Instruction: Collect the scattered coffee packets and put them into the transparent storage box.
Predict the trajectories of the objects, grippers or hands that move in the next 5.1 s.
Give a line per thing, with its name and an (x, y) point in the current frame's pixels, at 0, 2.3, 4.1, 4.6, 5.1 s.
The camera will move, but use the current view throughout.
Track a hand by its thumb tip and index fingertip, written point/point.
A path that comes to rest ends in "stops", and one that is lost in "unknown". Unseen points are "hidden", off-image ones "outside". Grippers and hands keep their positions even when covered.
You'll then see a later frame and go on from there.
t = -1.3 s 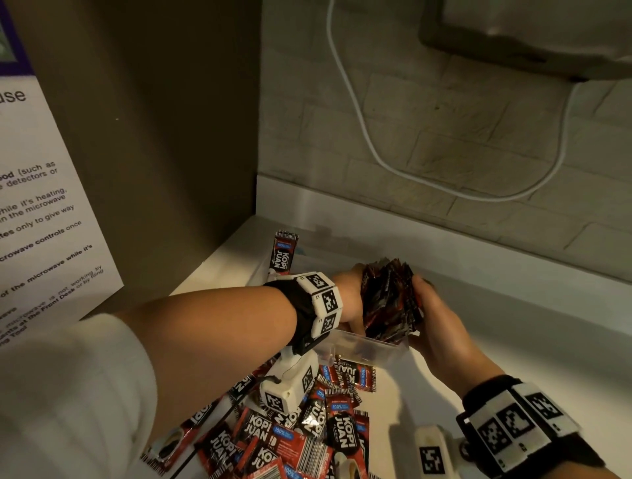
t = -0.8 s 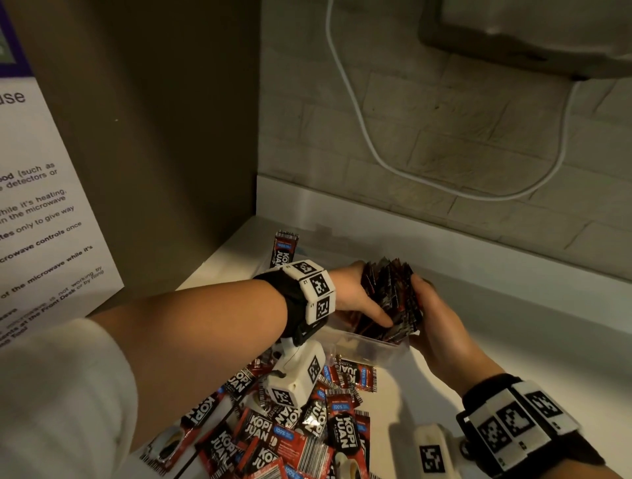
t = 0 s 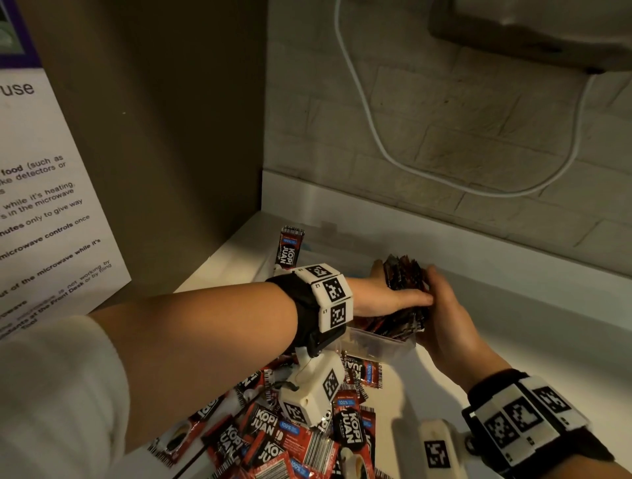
large bundle of red and black coffee packets: (403, 294) (390, 310) stops
handful of red and black coffee packets: hidden outside outside (314, 456) (316, 441)
left hand: (427, 298)/(390, 274) (251, 445)/(271, 429) unknown
right hand: (424, 267)/(396, 267) outside outside (321, 467)/(278, 436) (315, 447)/(316, 440)

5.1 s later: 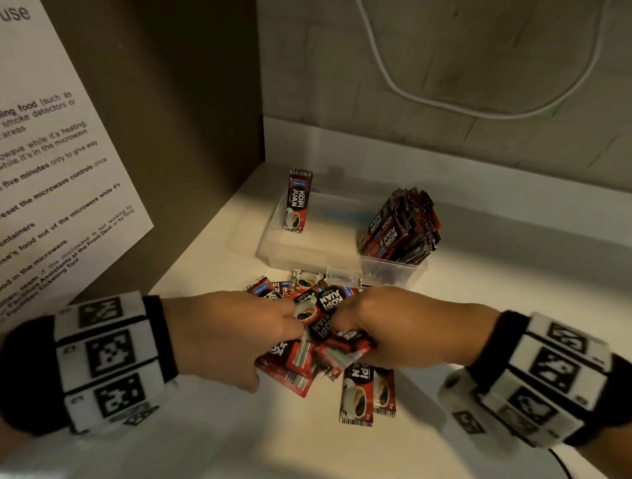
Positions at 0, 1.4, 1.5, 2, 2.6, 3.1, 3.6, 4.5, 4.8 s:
large bundle of red and black coffee packets: (403, 229) (403, 229) (403, 229) (403, 229) (403, 229) (401, 216) (396, 217) (409, 222) (403, 223)
handful of red and black coffee packets: (291, 361) (330, 225) (347, 221) (364, 210) (384, 229) (382, 227) hidden hidden hidden
handful of red and black coffee packets: (342, 349) (407, 224) (400, 218) hidden hidden hidden hidden hidden hidden
left hand: (265, 381)/(306, 335) (348, 208)/(362, 193) (375, 214)/(387, 193) (382, 225)/(387, 180) (384, 235)/(389, 216) (387, 263)/(369, 203) (385, 255)/(345, 185) (427, 176)/(429, 216) (398, 184)/(413, 210)
right hand: (341, 353)/(342, 347) (387, 207)/(371, 193) (375, 195)/(366, 181) (413, 165)/(375, 159) (464, 169)/(459, 181) (430, 183)/(423, 197) (429, 186)/(422, 198) (435, 186)/(407, 196) (422, 191)/(400, 194)

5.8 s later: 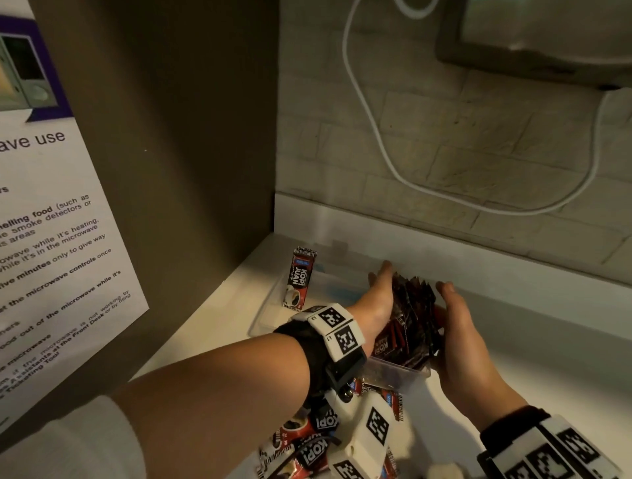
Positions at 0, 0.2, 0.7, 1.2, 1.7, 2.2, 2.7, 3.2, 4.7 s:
handful of red and black coffee packets: hidden hidden hidden hidden hidden (247, 457) (233, 373) (293, 401) (306, 405)
handful of red and black coffee packets: hidden hidden hidden hidden hidden (346, 456) (323, 409) (322, 460) outside
left hand: (401, 253)/(386, 283) (392, 257)/(402, 298) (383, 276)/(376, 269) outside/(286, 379) outside/(323, 448) outside/(270, 409) (218, 375)/(241, 366) (283, 422)/(285, 406) (286, 417)/(288, 424)
right hand: (437, 283)/(412, 284) (444, 283)/(431, 284) (472, 275)/(465, 277) outside/(326, 424) outside/(313, 460) (330, 477)/(318, 435) (333, 417)/(331, 402) (317, 477)/(302, 444) outside/(342, 471)

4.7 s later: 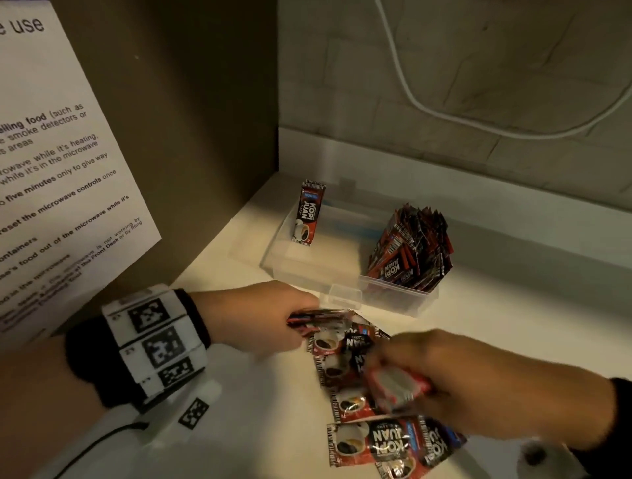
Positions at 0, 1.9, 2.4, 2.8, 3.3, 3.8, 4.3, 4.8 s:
handful of red and black coffee packets: (320, 321) (341, 364) (331, 353) (336, 374) (327, 411) (327, 367) (313, 266) (314, 248)
handful of red and black coffee packets: (397, 387) (395, 442) (407, 436) (404, 351) (361, 345) (386, 364) (410, 311) hidden
left hand: (301, 332)/(304, 336) (333, 373)/(333, 346) (322, 364)/(330, 349) (321, 368)/(341, 347) (312, 392)/(342, 381) (306, 367)/(323, 370) (320, 308)/(339, 278) (349, 341)/(352, 252)
right hand: (389, 403)/(356, 371) (380, 446)/(333, 391) (395, 446)/(384, 416) (398, 363)/(383, 334) (359, 349)/(345, 313) (384, 372)/(371, 341) (378, 332)/(388, 311) (275, 302)/(297, 227)

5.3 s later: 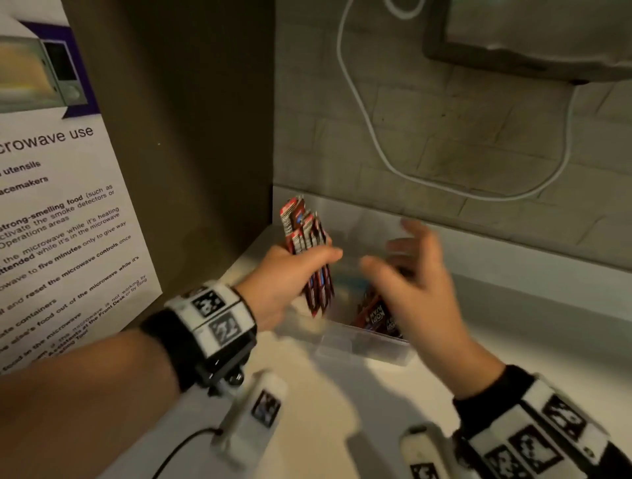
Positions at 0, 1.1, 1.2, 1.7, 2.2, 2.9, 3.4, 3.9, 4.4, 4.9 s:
large bundle of red and black coffee packets: (379, 312) (396, 297) (395, 298) (392, 300) (389, 297) (387, 299) (390, 299) (380, 320) (375, 327) (367, 319)
single Kopi Juan coffee packet: (302, 261) (302, 261) (302, 261) (302, 261) (302, 261) (350, 273) hidden hidden hidden hidden
handful of red and black coffee packets: (308, 255) (367, 300) (372, 301) hidden hidden hidden hidden hidden hidden hidden
transparent plastic storage box: (346, 316) (346, 316) (346, 316) (346, 316) (346, 316) (346, 316) (346, 316) (328, 327) (337, 340) (337, 340)
left hand: (343, 252)/(336, 250) (378, 332)/(372, 283) (383, 341)/(375, 281) (415, 250)/(380, 274) (373, 234)/(365, 255) (351, 281)/(349, 269) (374, 237)/(390, 279) (368, 271)/(402, 295) (370, 297)/(389, 312) (374, 289)/(384, 314)
right hand: (356, 263)/(393, 219) (420, 263)/(412, 270) (419, 265)/(411, 271) (416, 264)/(410, 271) (417, 262)/(411, 270) (421, 264)/(413, 273) (406, 259)/(397, 265) (389, 277)/(377, 275) (372, 313)/(398, 263) (347, 349)/(353, 273)

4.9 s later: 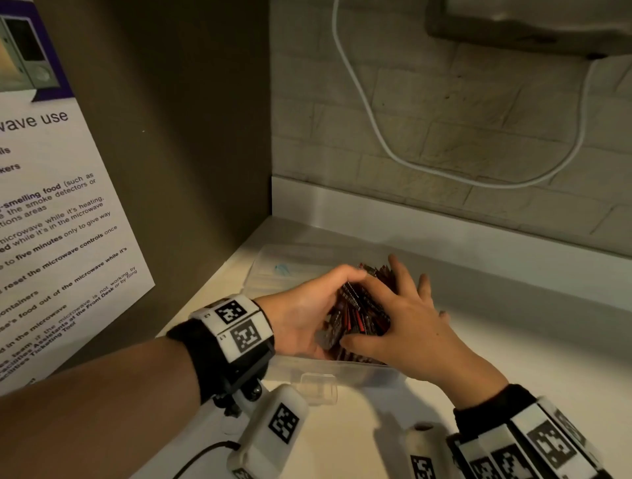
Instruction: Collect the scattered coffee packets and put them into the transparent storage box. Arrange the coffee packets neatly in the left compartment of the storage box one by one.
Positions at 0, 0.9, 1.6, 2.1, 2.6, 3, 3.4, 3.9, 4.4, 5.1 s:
large bundle of red and black coffee packets: (360, 312) (361, 314) (361, 319) (361, 318) (368, 322) (391, 318) (394, 317) (405, 314) stops
small stack of red and black coffee packets: hidden hidden (331, 310) (330, 305) (340, 311) (367, 311) (355, 304) (317, 286) (294, 269) (299, 272)
left hand: (370, 281)/(381, 307) (352, 344)/(360, 303) (342, 328)/(350, 302) (341, 319)/(349, 299) (352, 318)/(358, 297) (382, 317)/(384, 293) (367, 309)/(367, 288) (333, 287)/(333, 278) (324, 252)/(307, 251) (311, 244)/(284, 213)
right hand: (341, 342)/(349, 264) (340, 349)/(351, 275) (355, 327)/(352, 276) (362, 316)/(353, 279) (360, 312)/(357, 271) (389, 313)/(379, 270) (383, 311)/(383, 270) (347, 286)/(376, 248) (290, 308)/(304, 264) (289, 308)/(319, 289)

